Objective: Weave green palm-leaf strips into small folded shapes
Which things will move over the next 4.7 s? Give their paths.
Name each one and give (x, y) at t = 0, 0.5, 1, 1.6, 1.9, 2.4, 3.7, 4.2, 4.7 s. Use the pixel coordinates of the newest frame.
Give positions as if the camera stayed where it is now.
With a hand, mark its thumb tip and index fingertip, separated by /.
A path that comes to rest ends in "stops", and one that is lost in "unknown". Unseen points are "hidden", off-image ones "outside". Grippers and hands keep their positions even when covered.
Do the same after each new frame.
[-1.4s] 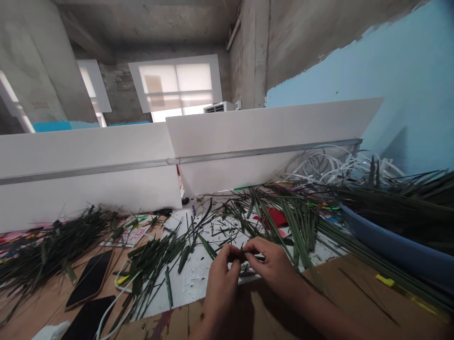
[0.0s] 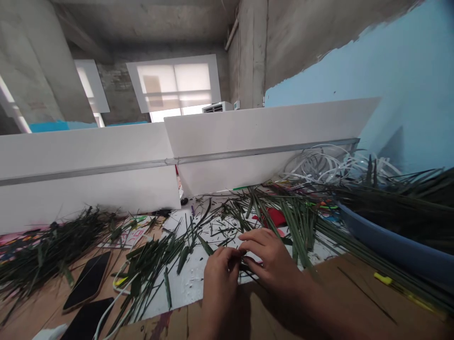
left hand: (235, 260)/(242, 259) (235, 261)/(243, 262) (231, 256)/(237, 250) (236, 255)/(241, 252) (239, 255)/(241, 255) (239, 256)/(241, 257) (238, 254)/(241, 254) (237, 253)/(240, 256) (235, 252)/(237, 257)

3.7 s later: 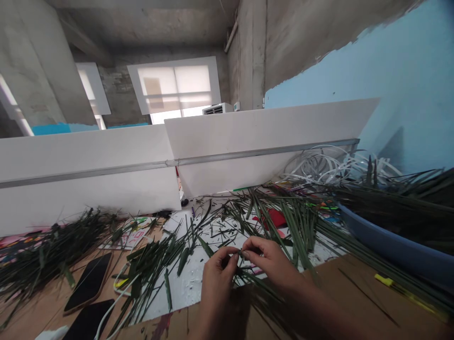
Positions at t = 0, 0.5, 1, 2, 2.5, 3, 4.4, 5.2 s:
woven green palm-leaf piece: (240, 259) (240, 259) (239, 260) (231, 241) (230, 252) (236, 250) (239, 250) (240, 249)
left hand: (238, 256)/(241, 255) (237, 254)/(240, 257) (235, 253)/(238, 258) (207, 234)/(204, 230) (226, 245)/(228, 245) (235, 261)/(236, 244) (239, 256)/(233, 260) (240, 254)/(231, 250)
right hand: (243, 253)/(244, 257) (245, 251)/(245, 256) (244, 249)/(243, 251) (254, 233)/(255, 236) (244, 265)/(242, 268) (247, 247)/(238, 240) (245, 252)/(245, 257) (246, 250)/(247, 256)

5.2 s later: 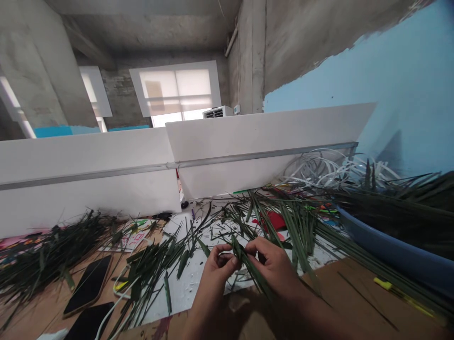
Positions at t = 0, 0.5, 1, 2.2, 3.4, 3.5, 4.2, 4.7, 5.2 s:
woven green palm-leaf piece: (240, 251) (241, 252) (237, 250) (232, 252) (230, 253) (233, 254) stops
left hand: (240, 257)/(231, 252) (244, 257)/(237, 260) (241, 253)/(237, 252) (236, 254)/(232, 247) (236, 255)/(234, 250) (239, 258)/(237, 251) (235, 261)/(237, 253) stops

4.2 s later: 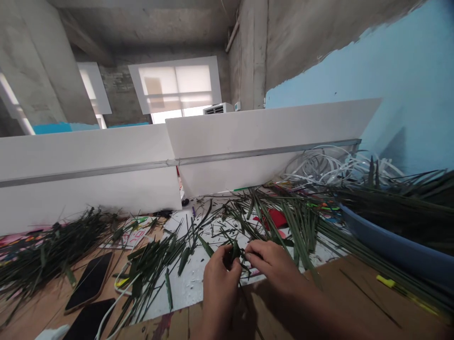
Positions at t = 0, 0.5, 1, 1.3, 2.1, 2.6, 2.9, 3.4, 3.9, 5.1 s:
woven green palm-leaf piece: (236, 251) (238, 253) (236, 252) (239, 253) (236, 251) (234, 249) (235, 249) (231, 250) (227, 248) (232, 249)
left hand: (237, 258)/(238, 251) (238, 261)/(240, 252) (236, 260)/(238, 252) (239, 260)/(243, 253) (239, 254)/(238, 245) (239, 254)/(237, 243) (239, 253)/(236, 243) (239, 253)/(235, 251) (234, 251)/(234, 251) (231, 241)/(228, 242)
right hand: (249, 253)/(249, 265) (249, 251)/(252, 263) (249, 251)/(246, 259) (248, 251)/(249, 263) (245, 252)/(250, 258) (244, 251)/(247, 255) (244, 250)/(248, 257) (243, 261)/(244, 264) (242, 259)/(244, 269) (242, 257)/(245, 261)

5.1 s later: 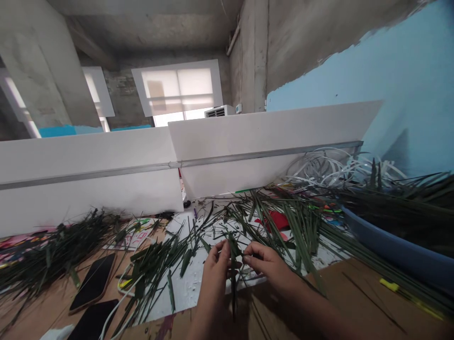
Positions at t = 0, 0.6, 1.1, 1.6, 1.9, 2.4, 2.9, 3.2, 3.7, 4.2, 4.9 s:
woven green palm-leaf piece: (233, 250) (237, 251) (242, 251) (240, 247) (242, 252) (245, 249) (244, 252) (243, 252) (242, 252) (244, 254) (246, 256)
left hand: (232, 243)/(230, 244) (239, 249)/(244, 251) (245, 252)/(243, 256) (242, 250)/(238, 259) (238, 250)/(235, 258) (239, 254)/(239, 255) (238, 258)/(239, 259) (237, 260)/(241, 259) (235, 257)/(236, 257) (237, 255)/(236, 257) (241, 254)/(237, 258)
right hand: (243, 258)/(246, 263) (242, 262)/(241, 263) (240, 265)/(237, 264) unknown

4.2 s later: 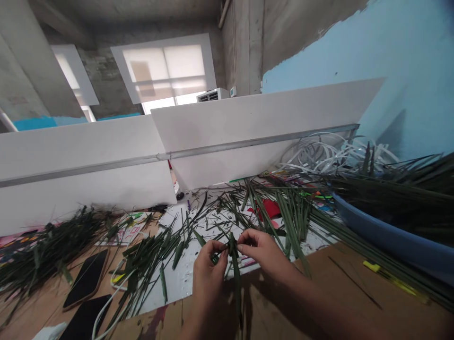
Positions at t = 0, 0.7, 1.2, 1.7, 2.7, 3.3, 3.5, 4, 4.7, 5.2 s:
left hand: (226, 249)/(225, 251) (230, 247)/(226, 251) (230, 250)/(230, 260) (232, 257)/(231, 259) (229, 251)/(224, 258) (229, 254)/(222, 258) stops
right hand: (238, 247)/(239, 246) (244, 243)/(241, 249) (242, 247)/(240, 256) (243, 247)/(240, 254) (234, 251)/(237, 252) (234, 256)/(238, 257) (236, 255)/(240, 256) (237, 254)/(240, 255) stops

